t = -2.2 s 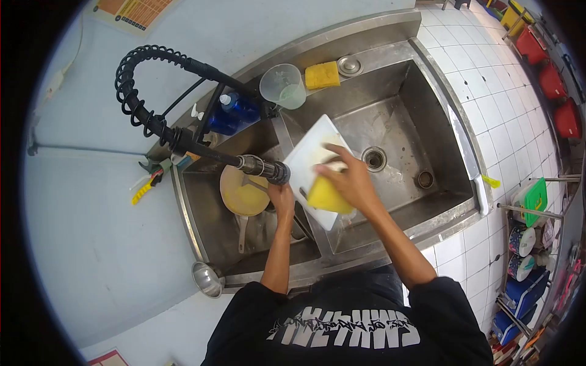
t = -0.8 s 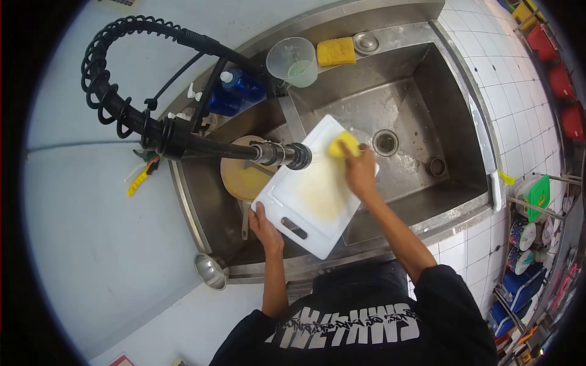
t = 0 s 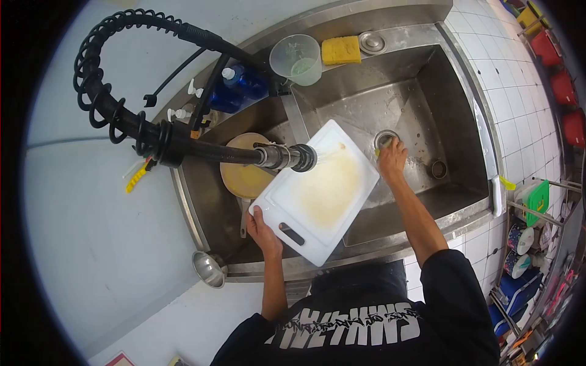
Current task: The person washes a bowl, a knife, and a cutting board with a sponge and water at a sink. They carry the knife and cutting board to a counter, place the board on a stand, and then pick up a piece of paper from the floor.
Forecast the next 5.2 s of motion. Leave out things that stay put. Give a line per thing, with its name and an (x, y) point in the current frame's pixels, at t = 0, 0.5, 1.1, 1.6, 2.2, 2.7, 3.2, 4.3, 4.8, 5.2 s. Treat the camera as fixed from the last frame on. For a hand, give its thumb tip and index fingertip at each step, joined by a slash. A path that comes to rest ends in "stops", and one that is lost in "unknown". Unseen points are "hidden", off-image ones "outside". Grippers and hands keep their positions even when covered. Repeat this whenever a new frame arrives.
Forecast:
white cutting board: (316, 192) (314, 190) (304, 184) (306, 192) (323, 172) (335, 152) (338, 131) (313, 165) (306, 180) (297, 192)
bright yellow sponge: (385, 146) (379, 144) (371, 141) (365, 143) (390, 139) (410, 136) (344, 174) (352, 154) (352, 154) (368, 100)
left hand: (256, 206)/(260, 203) (252, 206)/(257, 202) (238, 205)/(247, 202) (239, 210)/(248, 209) (280, 191)/(264, 175) (302, 159)/(293, 150) (298, 138)/(303, 144) (290, 179)/(285, 170) (282, 202)/(276, 192) (269, 218)/(265, 211)
right hand: (380, 151)/(378, 142) (386, 158)/(387, 153) (376, 155)/(369, 136) (369, 156)/(361, 150) (385, 142)/(381, 150) (406, 140)/(422, 125) (344, 198)/(336, 180) (356, 165)/(354, 154) (360, 164)/(356, 153) (369, 117)/(375, 100)

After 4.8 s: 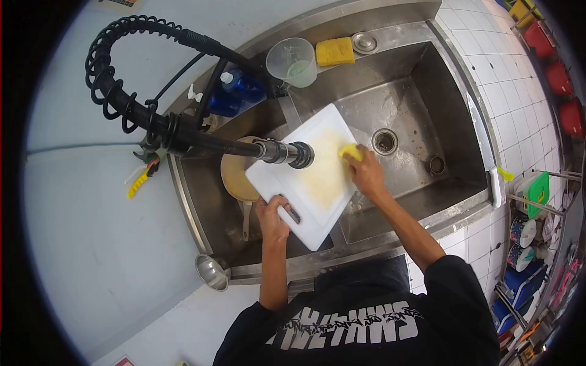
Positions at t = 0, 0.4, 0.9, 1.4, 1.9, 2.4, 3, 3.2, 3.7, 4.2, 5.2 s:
white cutting board: (306, 178) (297, 190) (301, 195) (285, 205) (293, 222) (316, 227) (335, 241) (339, 240) (392, 213) (392, 218) (452, 225)
bright yellow sponge: (350, 153) (363, 99) (299, 38) stops
white-handled chef's knife: (488, 151) (488, 151) (488, 151) (488, 151) (488, 151) (488, 151) (484, 147) (482, 146) (463, 178) (452, 164) (537, 225)
left hand: (282, 199)/(277, 190) (271, 217)/(266, 209) (268, 231)/(264, 224) (254, 245)/(251, 248) (253, 254)/(251, 255) (265, 257)/(264, 254) (297, 284)/(296, 271) (310, 273)/(312, 266) (385, 212)/(383, 193) (384, 217)/(368, 189) (283, 104)/(275, 101)
right hand: (358, 161)/(354, 151) (363, 113)/(369, 97) (318, 174)/(322, 148) (339, 168)/(349, 151) (351, 199)/(354, 175) (382, 213)/(382, 193) (492, 188)/(502, 183) (482, 191)/(491, 183) (398, 255)/(414, 238) (409, 246)/(424, 224) (469, 275)/(488, 261)

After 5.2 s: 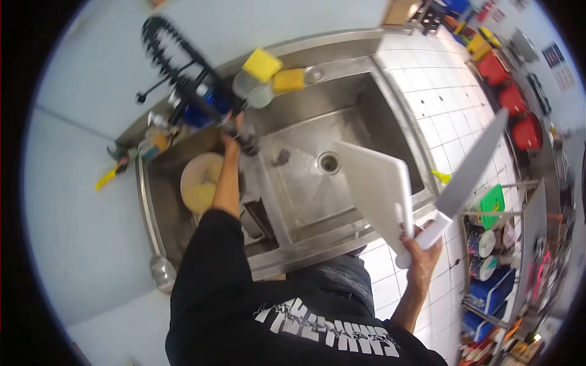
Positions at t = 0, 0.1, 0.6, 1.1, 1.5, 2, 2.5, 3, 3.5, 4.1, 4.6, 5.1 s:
white cutting board: (378, 195) (387, 195) (399, 238) (461, 218) (506, 193) (537, 199) (525, 116) (531, 96) (550, 114) (555, 113) stops
white-handled chef's knife: (464, 183) (462, 184) (404, 207) (484, 124) (523, 100) (518, 116) (510, 74) (527, 156) (543, 156) (573, 144) (574, 143) (571, 139)
left hand: (243, 119)/(236, 116) (256, 151)/(255, 152) (382, 258)/(372, 246) (435, 236)/(428, 230) (491, 198)/(487, 198) (538, 217)/(539, 218) (534, 136)/(532, 131) (530, 92)/(529, 88) (548, 106)/(548, 105) (554, 108)/(553, 106) (557, 114)/(557, 112) (558, 114)/(557, 112)
right hand: (405, 238)/(423, 226) (409, 240)/(422, 227) (421, 270)/(420, 250) (493, 215)/(489, 188) (524, 183)/(521, 157) (518, 145)/(516, 136) (523, 92)/(516, 91) (528, 154)/(528, 157) (545, 156)/(544, 159) (575, 149)/(575, 150) (577, 146)/(578, 147) (575, 138)/(576, 140)

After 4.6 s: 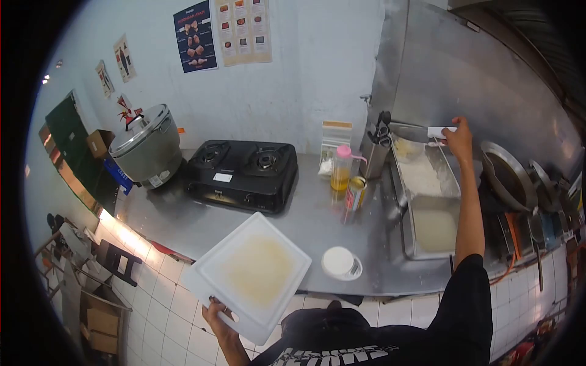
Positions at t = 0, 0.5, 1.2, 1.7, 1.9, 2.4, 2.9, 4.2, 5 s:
white cutting board: (249, 275) (258, 245) (273, 223) (272, 216) (269, 213) (279, 150) (309, 98) (321, 104) (325, 112)
white-handled chef's knife: (423, 134) (399, 118) stops
left hand: (220, 304)/(215, 296) (234, 267)/(227, 261) (244, 236)/(239, 231) (243, 229)/(238, 224) (241, 225)/(236, 220) (254, 160)/(250, 159) (299, 89)/(270, 95) (327, 168)/(321, 165) (322, 161)/(323, 158)
right hand: (445, 129)/(453, 121) (406, 96)/(412, 89) (380, 134)/(381, 125) (382, 127)/(383, 124) (389, 111)/(390, 108) (306, 198)/(292, 168) (342, 109)/(338, 101) (349, 113)/(354, 114) (349, 115)/(351, 116)

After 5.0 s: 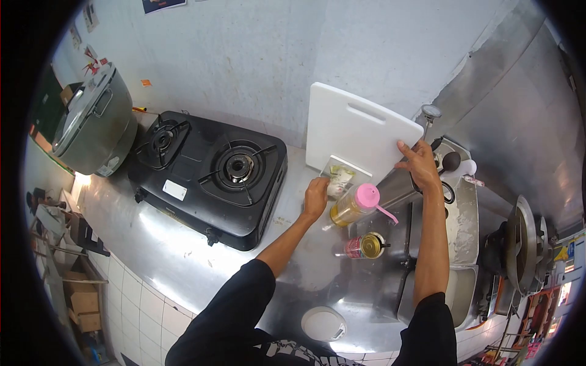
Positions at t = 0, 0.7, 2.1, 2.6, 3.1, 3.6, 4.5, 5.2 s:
white cutting board: (359, 133) (375, 156) hidden hidden hidden hidden hidden hidden
piece of white paper: hidden hidden (426, 354) (426, 354) (426, 354) (426, 354) (426, 354) (473, 353)
left hand: (326, 185)/(329, 181) (319, 214)/(315, 203) (449, 352)/(445, 348) outside (473, 362)/(468, 362) (480, 352)/(479, 346) (474, 351)/(477, 345) (508, 350)/(507, 348)
right hand: (399, 141)/(398, 137) (438, 256)/(446, 235) outside outside (489, 359)/(488, 358) (454, 364)/(451, 365) (448, 348)/(447, 348) (504, 352)/(502, 351)

